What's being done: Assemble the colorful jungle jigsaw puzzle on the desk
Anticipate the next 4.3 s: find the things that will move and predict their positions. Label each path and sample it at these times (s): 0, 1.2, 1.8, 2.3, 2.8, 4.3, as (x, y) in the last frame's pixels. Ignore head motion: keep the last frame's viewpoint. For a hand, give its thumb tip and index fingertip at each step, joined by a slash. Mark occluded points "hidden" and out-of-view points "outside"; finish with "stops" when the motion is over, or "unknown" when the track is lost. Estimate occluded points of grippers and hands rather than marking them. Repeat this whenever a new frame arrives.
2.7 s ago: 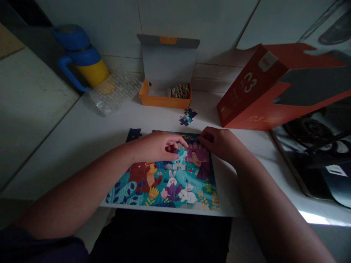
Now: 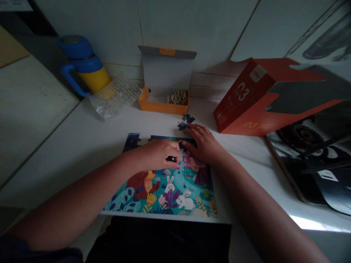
teal and blue puzzle piece: (183, 125) (173, 129) (172, 130) (172, 130) (174, 129) (179, 152)
left hand: (179, 166)/(177, 166) (169, 134)/(169, 128) (170, 132)/(166, 127) (171, 134)/(167, 129) (172, 127)/(172, 124) (181, 156)/(181, 152)
right hand: (184, 143)/(183, 131) (177, 155)/(174, 137) (179, 150)/(176, 135) (181, 148)/(178, 136) (186, 141)/(184, 133) (186, 144)/(184, 140)

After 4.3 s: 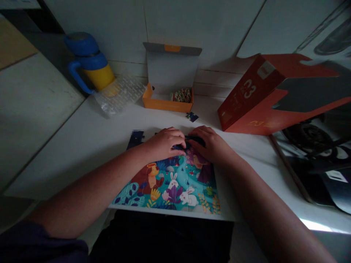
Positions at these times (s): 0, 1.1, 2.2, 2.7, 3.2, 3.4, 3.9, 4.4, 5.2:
dark blue puzzle piece: (192, 117) (192, 117) (186, 117) (184, 121) (183, 122) (181, 122) (159, 129) (143, 135) (144, 138)
left hand: (184, 154)/(185, 150) (182, 143)/(181, 145) (176, 139)/(176, 139) (163, 123)/(168, 123) (167, 129)/(171, 130) (184, 251)/(195, 236) (172, 232)/(168, 233) unknown
right hand: (190, 141)/(187, 138) (186, 142)/(187, 127) (189, 122)/(196, 119) (187, 126)/(193, 120) (187, 125)/(191, 122) (186, 122)/(187, 117) (164, 129)/(161, 124) (149, 136)/(147, 131) (148, 139)/(143, 131)

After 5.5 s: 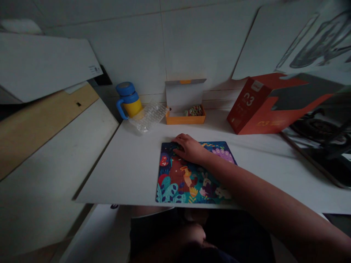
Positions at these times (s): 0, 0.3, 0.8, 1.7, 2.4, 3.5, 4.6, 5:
colorful jungle jigsaw puzzle: (196, 170) (196, 170) (196, 170) (196, 170) (196, 170) (185, 133) (188, 130) (188, 130)
stack of puzzle pieces: (195, 111) (195, 111) (195, 111) (195, 111) (195, 111) (195, 111) (201, 117) (195, 119)
left hand: (212, 255)/(199, 251) (210, 256)/(200, 248) (216, 244)/(203, 235) (223, 231)/(217, 227) (208, 204)/(207, 171) (191, 137)/(193, 131) (187, 130)/(186, 122) (183, 128)/(185, 124)
right hand: (175, 151)/(171, 142) (175, 151)/(172, 143) (180, 144)/(177, 139) (200, 126)/(198, 121) (202, 127)/(201, 126) (206, 123)/(204, 123) (203, 114)/(207, 112) (192, 119)/(200, 113)

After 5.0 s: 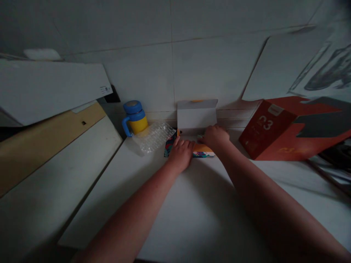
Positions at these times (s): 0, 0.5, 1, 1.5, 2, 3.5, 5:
stack of puzzle pieces: (202, 139) (205, 142) (208, 125) (208, 173) (223, 170) (211, 171) (236, 158)
left hand: (190, 150)/(192, 145) (190, 149)/(192, 147) (189, 147)/(190, 142) (188, 144)/(191, 136) (208, 193)/(205, 154) (208, 197)/(207, 164) (215, 207)/(218, 184)
right hand: (199, 140)/(208, 133) (199, 146)/(203, 137) (196, 128)/(206, 118) (196, 175)/(199, 154) (212, 154)/(198, 161) (201, 167)/(202, 166) (214, 156)/(216, 150)

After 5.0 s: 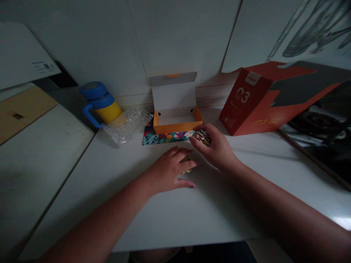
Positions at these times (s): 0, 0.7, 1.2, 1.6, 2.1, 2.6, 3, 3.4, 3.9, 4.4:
stack of puzzle pieces: (202, 137) (191, 147) (194, 147) (193, 152) (207, 138) (215, 138) (223, 136) (222, 140) (230, 132) (238, 132)
small stack of puzzle pieces: (185, 167) (164, 156) stops
left hand: (194, 188)/(197, 166) (167, 159)/(171, 151) (168, 158)/(170, 151) (168, 158)/(171, 150) stops
right hand: (192, 138)/(195, 131) (183, 150)/(183, 141) (186, 151)/(186, 141) (188, 156)/(184, 149) (200, 142)/(198, 134) (210, 143)/(207, 137) (214, 141)/(215, 138) (214, 143)/(216, 141) (220, 134)/(224, 134) (227, 133)/(232, 136)

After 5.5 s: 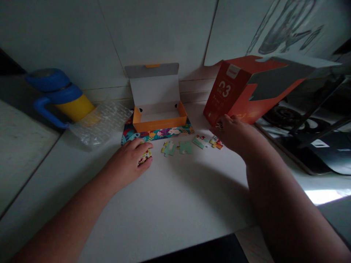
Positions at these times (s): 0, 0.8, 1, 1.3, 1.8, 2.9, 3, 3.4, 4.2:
stack of puzzle pieces: hidden (172, 163) (176, 155) (172, 161) (182, 160) (197, 156) (197, 157) (193, 157) (196, 150)
red puzzle piece: hidden hidden (172, 167) (161, 165) stops

